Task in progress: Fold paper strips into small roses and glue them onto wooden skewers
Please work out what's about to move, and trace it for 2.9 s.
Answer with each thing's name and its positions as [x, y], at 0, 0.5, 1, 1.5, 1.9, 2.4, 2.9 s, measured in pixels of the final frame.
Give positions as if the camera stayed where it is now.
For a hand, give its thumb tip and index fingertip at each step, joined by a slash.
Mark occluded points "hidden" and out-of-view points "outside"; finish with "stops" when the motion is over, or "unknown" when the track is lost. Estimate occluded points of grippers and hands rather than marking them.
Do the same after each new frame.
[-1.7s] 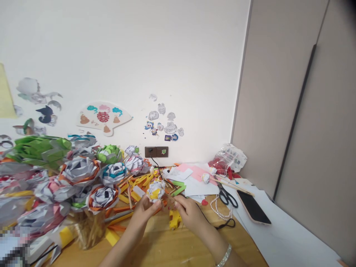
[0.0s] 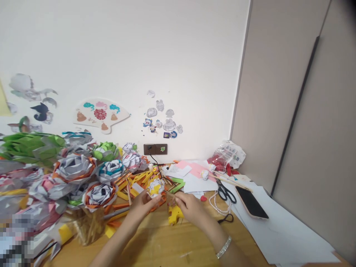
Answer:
yellow and white paper rose on a skewer: [156, 188] [155, 190] [156, 192] [156, 188] [155, 192] [184, 164] [167, 167]
left hand: [161, 193]/[160, 198] [161, 191]/[160, 201] [162, 192]/[162, 205] [156, 191]/[159, 193] [157, 191]/[158, 197] [177, 211]/[180, 207] [172, 206]/[172, 211]
right hand: [177, 200]/[173, 204] [176, 202]/[172, 206] [174, 205]/[171, 208] [173, 201]/[170, 206] [173, 203]/[169, 206] [181, 186]/[177, 191] [219, 176]/[220, 173]

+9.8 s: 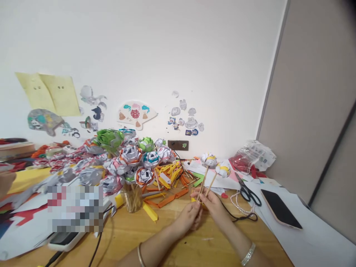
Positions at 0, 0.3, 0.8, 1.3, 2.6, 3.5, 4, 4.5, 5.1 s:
bunch of yellow and white paper roses on skewers: [216, 165] [217, 170] [191, 158] [223, 183] [167, 127] hidden hidden [237, 118] [208, 160]
left hand: [199, 200]/[199, 214] [203, 205]/[206, 210] [187, 189]/[190, 189] [201, 205]/[206, 199] [191, 207]/[195, 199] stops
right hand: [200, 193]/[196, 191] [200, 197]/[193, 194] [198, 196]/[194, 194] [197, 200]/[196, 207] [186, 126]/[188, 127] unknown

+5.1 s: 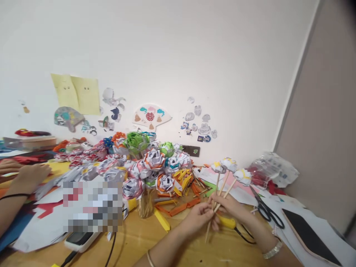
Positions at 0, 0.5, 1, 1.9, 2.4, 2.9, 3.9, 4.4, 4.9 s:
bunch of yellow and white paper roses on skewers: [230, 170] [225, 168] [224, 167] [227, 169] [243, 161] [241, 165] [237, 172] stops
yellow hot glue gun: [226, 222] [226, 222] [226, 222] [226, 222] [226, 222] [226, 222] [219, 204] [246, 187] [258, 186]
left hand: [214, 209]/[219, 217] [212, 205]/[211, 211] unknown
right hand: [209, 196]/[210, 205] [210, 192]/[209, 190] [211, 193]/[209, 197] [212, 191]/[209, 191] [229, 180]/[223, 188] unknown

